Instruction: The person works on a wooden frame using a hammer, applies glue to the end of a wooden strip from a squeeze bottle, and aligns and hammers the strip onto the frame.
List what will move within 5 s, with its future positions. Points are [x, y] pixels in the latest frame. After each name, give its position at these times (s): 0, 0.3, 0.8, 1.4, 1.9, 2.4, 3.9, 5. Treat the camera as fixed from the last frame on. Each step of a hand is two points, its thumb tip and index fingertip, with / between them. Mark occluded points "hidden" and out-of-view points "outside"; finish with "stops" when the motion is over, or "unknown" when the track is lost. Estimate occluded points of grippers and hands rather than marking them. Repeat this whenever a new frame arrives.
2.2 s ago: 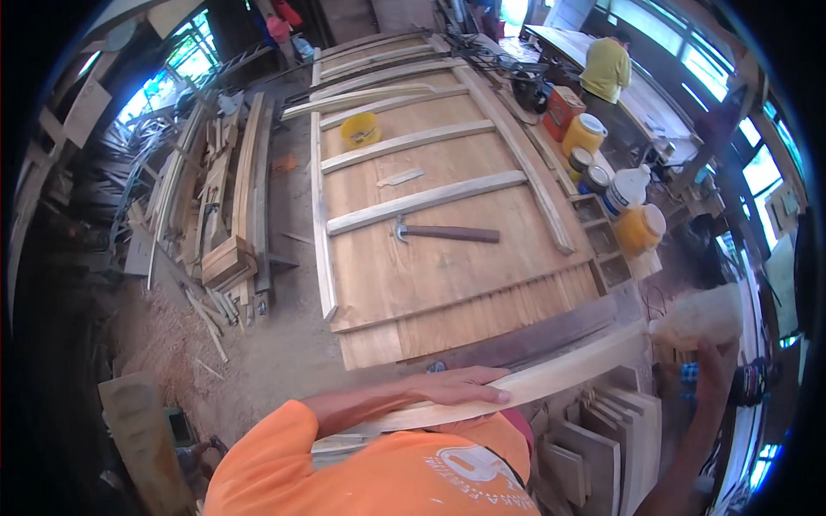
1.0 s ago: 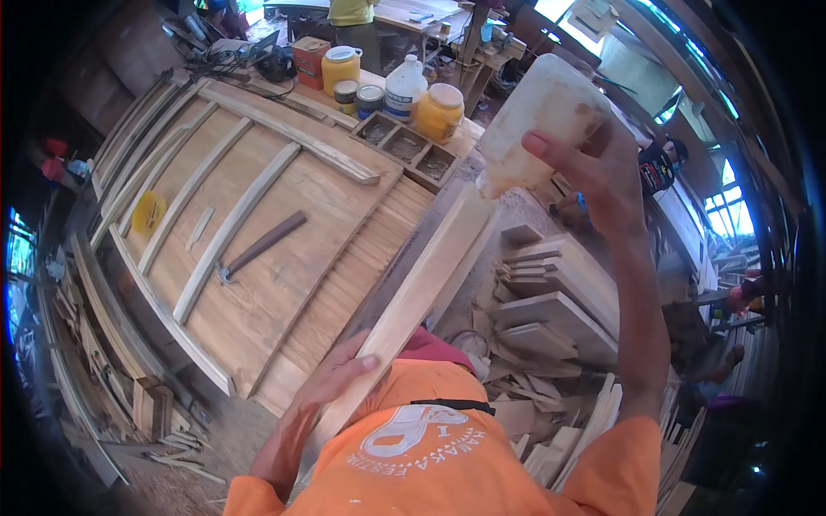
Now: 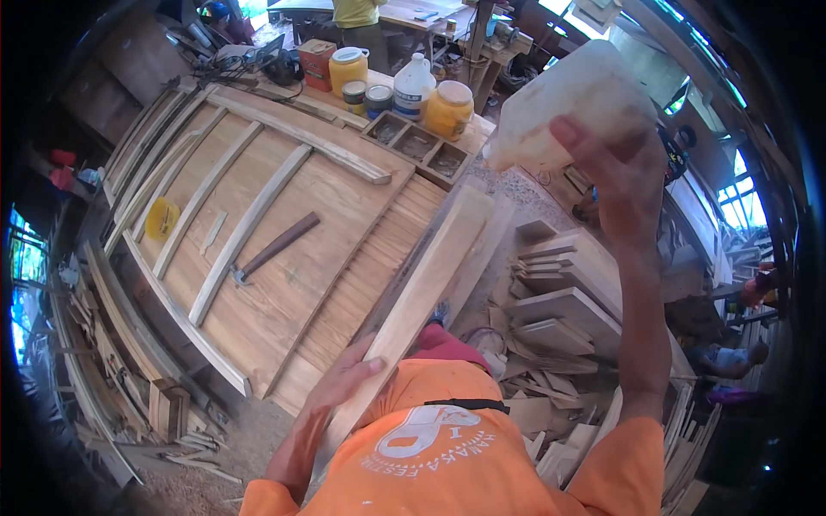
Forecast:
white plastic glue squeeze bottle: [570, 114] [554, 131] [546, 135] [551, 142] [543, 160] [540, 159] [531, 122] [514, 102]
right hand: [541, 137]/[559, 100] [531, 158]/[549, 117] [522, 160]/[539, 110] [529, 161]/[545, 111] [521, 178]/[539, 135] [535, 168]/[528, 119] [503, 122]/[512, 97] [497, 94]/[501, 71]

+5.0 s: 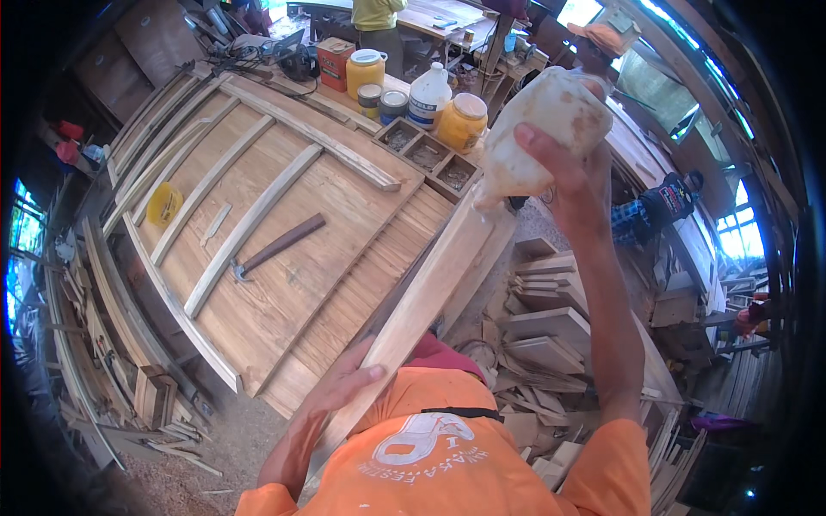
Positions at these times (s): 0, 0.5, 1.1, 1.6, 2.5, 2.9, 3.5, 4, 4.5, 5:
curved wooden strip: [405, 328] [403, 325] [405, 324] [400, 325] [366, 345] [362, 343] [335, 347] [185, 458] [261, 501] [298, 443]
white plastic glue squeeze bottle: [545, 133] [555, 138] [549, 123] [552, 138] [478, 139] [465, 152] [431, 138] [238, 161] [247, 238] [192, 373]
left hand: [383, 367]/[395, 343] [378, 364]/[392, 343] [380, 364]/[393, 341] [378, 363]/[391, 342] [350, 384]/[359, 360] [345, 386]/[353, 362] [325, 386]/[333, 360] [109, 424]/[122, 407] outside outside
right hand: [532, 125]/[533, 99] [542, 128]/[540, 107] [537, 110]/[534, 92] [542, 130]/[539, 108] [463, 130]/[466, 111] [447, 140]/[452, 118] [416, 129]/[426, 110] [242, 139]/[217, 153] [226, 221]/[225, 210] [187, 403]/[172, 360]

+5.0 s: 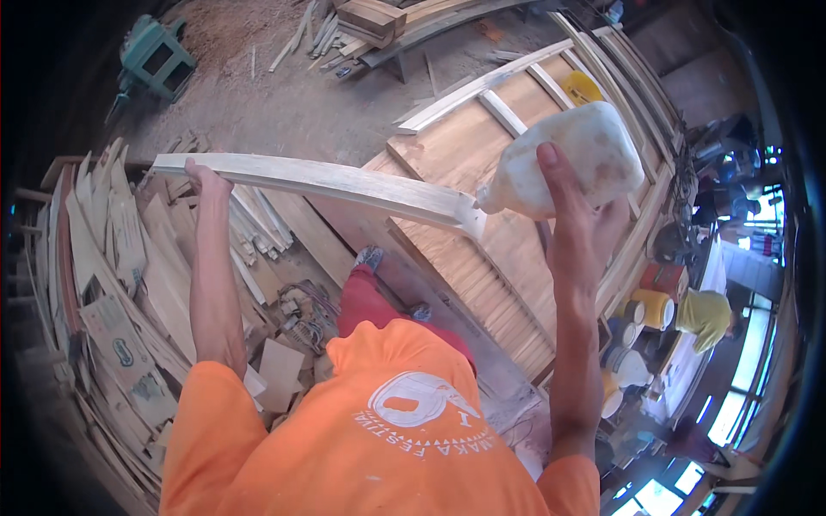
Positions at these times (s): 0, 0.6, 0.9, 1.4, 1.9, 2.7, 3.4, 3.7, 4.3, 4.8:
curved wooden strip: [320, 179] [321, 180] [320, 180] [319, 183] [317, 176] [320, 172] [316, 169] [319, 163] [317, 163] [322, 169]
white plastic glue squeeze bottle: [565, 163] [572, 186] [576, 191] [568, 193] [574, 199] [589, 181] [593, 182] [597, 198] [596, 200] [596, 171]
right hand: [548, 145]/[566, 130] [547, 174]/[580, 150] [560, 178]/[582, 155] [561, 179]/[582, 157] [571, 184]/[585, 160] [584, 166]/[601, 150] [591, 167]/[602, 152] [598, 183]/[606, 166] [597, 185]/[609, 171] [589, 157]/[602, 138]

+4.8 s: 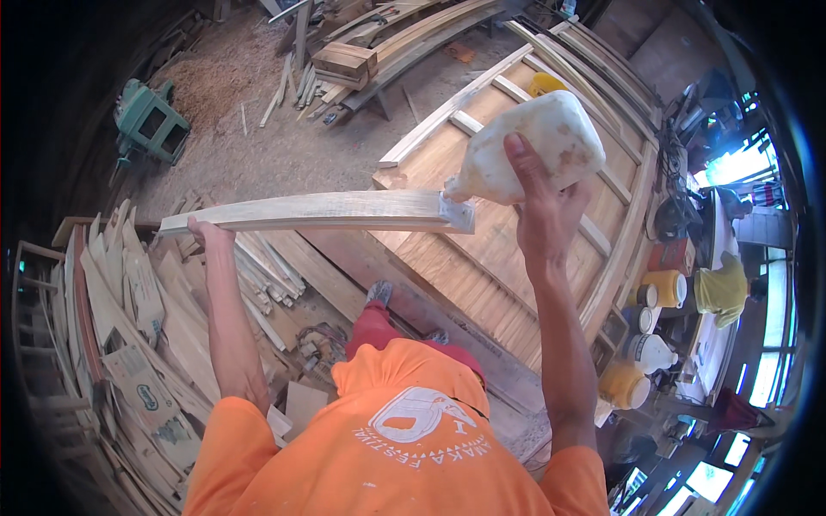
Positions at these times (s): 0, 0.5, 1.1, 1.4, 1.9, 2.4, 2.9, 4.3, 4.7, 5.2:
curved wooden strip: [318, 210] [307, 204] [328, 191] [344, 175] [371, 163] [346, 213] [310, 236] [314, 245] [320, 242] [308, 237]
white plastic glue squeeze bottle: [530, 150] [549, 186] [571, 190] [588, 203] [563, 375] [589, 343] [558, 339] [558, 347] [557, 338] [551, 340]
left hand: [189, 213]/[207, 201] [183, 211]/[199, 206] [207, 179]/[223, 174] [233, 140]/[250, 140] [273, 87]/[293, 92] [243, 111]/[266, 111] [216, 138]/[238, 136] [219, 145]/[239, 142] [218, 147]/[240, 146] [202, 168]/[227, 161]
right hand: [514, 138]/[533, 120] [542, 175]/[567, 159] [569, 179]/[582, 170] [591, 191]/[604, 189] [579, 387]/[573, 374] [578, 341]/[603, 337] [558, 347]/[560, 329] [557, 353]/[558, 336] [556, 347]/[557, 328] [554, 350]/[552, 330]

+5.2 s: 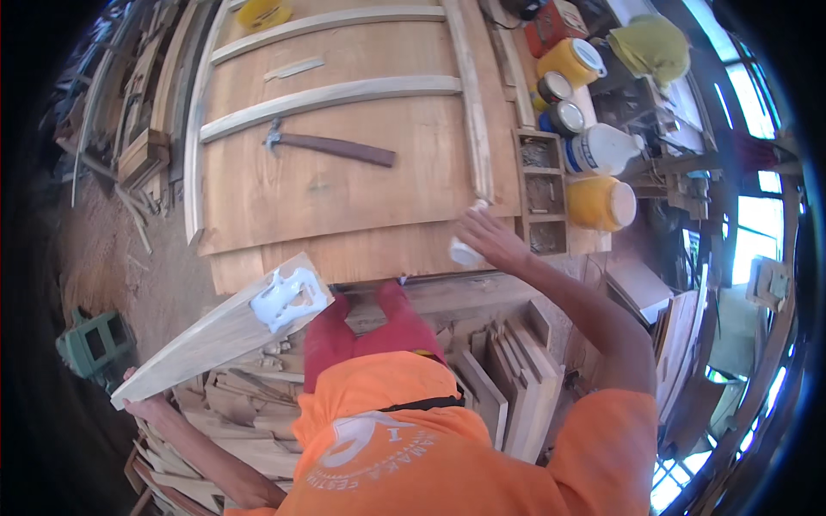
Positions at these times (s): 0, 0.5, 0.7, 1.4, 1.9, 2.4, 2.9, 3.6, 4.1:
curved wooden strip: [217, 335] [207, 335] [224, 377] [291, 409] [294, 409] [287, 413] stops
white plastic glue squeeze bottle: [470, 237] [325, 280] [240, 287] [213, 252] [216, 253] [219, 250] [213, 258] [213, 260] [220, 248]
left hand: [126, 383]/[129, 364] [160, 444]/[156, 420] [201, 484]/[192, 465] [251, 499]/[246, 488] [246, 497]/[241, 483] [240, 500]/[235, 485] stops
right hand: [482, 244]/[462, 228] [348, 290]/[319, 288] [258, 282]/[235, 293] [220, 248]/[211, 260] [223, 249]/[215, 261] [225, 247]/[215, 259] [220, 256]/[210, 267] [219, 258]/[209, 268] [227, 246]/[217, 257]

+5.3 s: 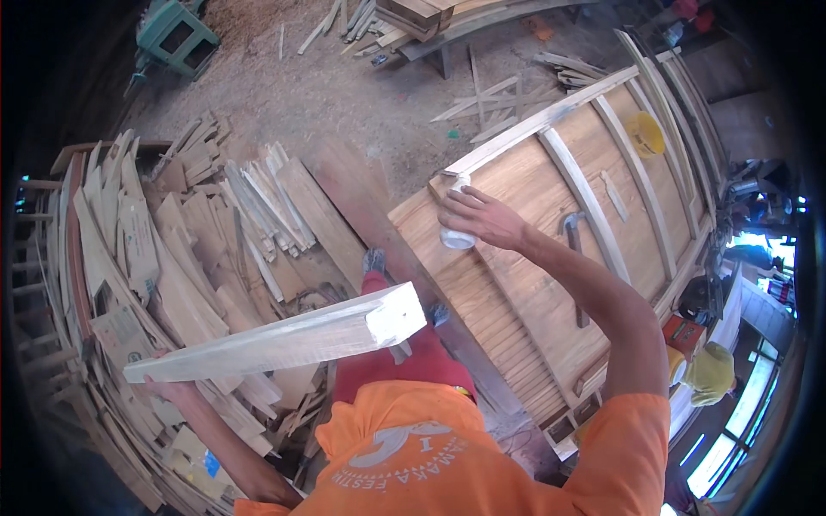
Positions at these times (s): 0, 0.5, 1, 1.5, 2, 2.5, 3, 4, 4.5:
curved wooden strip: [275, 343] [299, 319] [329, 291] [366, 258] [362, 299] [384, 291] [438, 302] [510, 307] [516, 294]
white plastic glue squeeze bottle: [458, 214] [440, 190] [582, 421] [630, 363] [628, 364] [623, 356] hidden hidden hidden
right hand: [461, 220]/[443, 212] [448, 207]/[459, 187] [582, 424]/[588, 422] [637, 360]/[636, 358] [625, 350]/[628, 346] [622, 351]/[629, 341] [628, 373]/[624, 369] [561, 383]/[550, 374] [567, 364]/[552, 356]

